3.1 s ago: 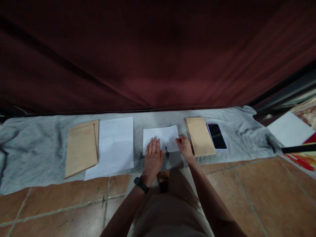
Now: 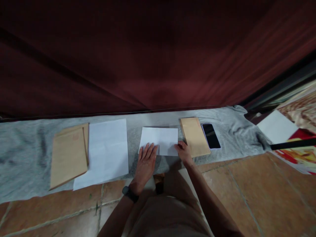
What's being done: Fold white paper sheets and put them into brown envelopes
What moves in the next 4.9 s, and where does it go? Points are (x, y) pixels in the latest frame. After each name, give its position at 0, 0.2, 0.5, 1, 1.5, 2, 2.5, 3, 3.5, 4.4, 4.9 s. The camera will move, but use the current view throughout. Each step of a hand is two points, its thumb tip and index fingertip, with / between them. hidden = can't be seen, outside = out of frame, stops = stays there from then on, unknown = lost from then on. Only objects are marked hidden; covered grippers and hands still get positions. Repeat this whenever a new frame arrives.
left hand: (153, 158)/(158, 147) (153, 156)/(156, 147) (149, 152)/(151, 144) (150, 155)/(151, 146) (160, 156)/(158, 145) (158, 158)/(153, 146) (158, 159)/(157, 147) (159, 160)/(157, 147) (158, 160)/(156, 148) (151, 151)/(147, 145) (149, 152)/(145, 144)
right hand: (175, 146)/(174, 146) (175, 147)/(174, 147) (176, 145)/(174, 146) (176, 141)/(173, 140) (165, 147)/(164, 138) (169, 149)/(170, 139) (164, 137)/(163, 129) (161, 133)/(161, 127) (163, 133)/(161, 132) (168, 139)/(168, 141) (165, 147)/(160, 142)

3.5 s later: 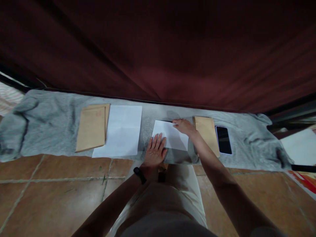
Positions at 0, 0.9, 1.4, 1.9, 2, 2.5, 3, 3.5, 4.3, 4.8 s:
left hand: (166, 150)/(166, 138) (162, 140)/(157, 134) (158, 141)/(156, 133) (158, 141)/(155, 134) (158, 141)/(154, 134) (158, 146)/(156, 137) (159, 147)/(158, 139) (161, 148)/(160, 143) (156, 155)/(161, 151) (157, 142)/(157, 140)
right hand: (175, 126)/(173, 125) (179, 132)/(178, 134) (175, 140)/(171, 134) (162, 142)/(159, 136) (162, 140)/(158, 135) (162, 132)/(160, 126) (169, 131)/(167, 124) (185, 153)/(177, 145) (180, 152)/(176, 149) (180, 142)/(178, 142)

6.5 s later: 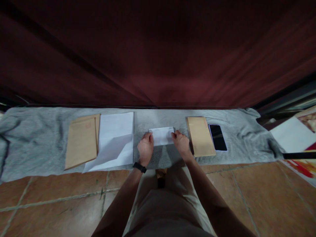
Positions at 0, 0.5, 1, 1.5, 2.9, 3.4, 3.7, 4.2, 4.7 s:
left hand: (151, 137)/(151, 135) (153, 139)/(152, 135) (153, 141)/(153, 136) (153, 141)/(153, 136) (153, 144)/(155, 135) (152, 145)/(154, 135) (150, 147)/(153, 136) (164, 156)/(163, 145) (157, 158)/(155, 147)
right hand: (173, 134)/(175, 136) (172, 134)/(175, 135) (172, 133)/(176, 134) (172, 132)/(175, 134) (159, 140)/(159, 133) (164, 140)/(164, 132) (170, 140)/(170, 132) (166, 146)/(165, 137) (170, 152)/(169, 142)

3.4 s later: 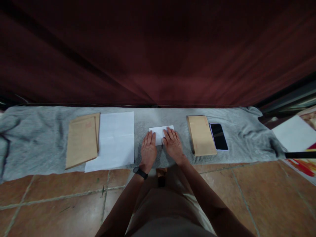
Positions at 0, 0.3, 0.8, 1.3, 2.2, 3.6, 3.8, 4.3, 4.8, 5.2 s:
left hand: (152, 144)/(155, 134) (150, 146)/(153, 135) (165, 155)/(164, 144) (157, 157)/(155, 146) (159, 156)/(158, 146) (159, 155)/(159, 145) (159, 155)/(159, 145) (160, 155)/(159, 144) (163, 152)/(162, 141) (175, 143)/(174, 134)
right hand: (164, 139)/(164, 131) (170, 139)/(170, 131) (167, 145)/(165, 137) (170, 151)/(170, 141) (154, 149)/(150, 142) (174, 141)/(174, 132) (169, 143)/(168, 134) (168, 148)/(169, 138) (171, 149)/(172, 138) (172, 149)/(171, 139)

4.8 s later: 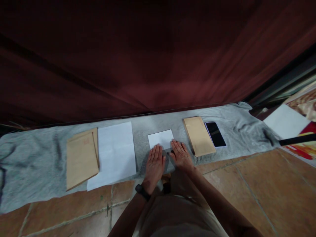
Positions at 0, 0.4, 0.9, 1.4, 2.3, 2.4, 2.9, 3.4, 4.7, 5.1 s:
folded white paper sheet: (161, 140) (161, 141) (161, 141) (161, 141) (162, 141) (161, 141) (162, 141) (163, 140) (162, 149) (162, 148)
left hand: (163, 158)/(162, 147) (174, 147)/(173, 138) (170, 147)/(166, 137) (164, 160)/(160, 148) (153, 155)/(151, 147) (153, 152)/(150, 145) (158, 147)/(155, 146) (156, 149)/(153, 145) (166, 167)/(165, 155) (164, 170)/(161, 157)
right hand: (171, 154)/(171, 143) (172, 154)/(170, 143) (171, 153)/(170, 143) (171, 153)/(171, 143) (168, 156)/(166, 147) (168, 156)/(166, 147) (166, 153)/(163, 145) (172, 145)/(172, 147) (168, 167)/(164, 157) (171, 167)/(168, 156)

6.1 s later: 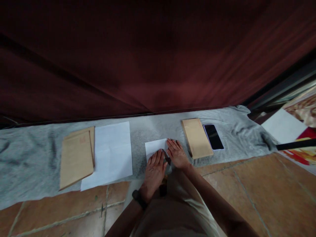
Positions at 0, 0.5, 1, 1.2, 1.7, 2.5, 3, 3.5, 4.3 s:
left hand: (165, 163)/(165, 153) (172, 153)/(173, 143) (170, 152)/(167, 141) (163, 154)/(160, 143) (154, 158)/(153, 147) (157, 173)/(156, 160) (164, 172)/(163, 159) (164, 170)/(163, 158) (167, 169)/(166, 158)
right hand: (168, 151)/(166, 142) (173, 156)/(169, 147) (172, 155)/(167, 147) (171, 155)/(168, 147) (168, 151)/(166, 143) (173, 165)/(169, 156) (171, 166)/(166, 157) (170, 155)/(167, 147) (171, 154)/(167, 146)

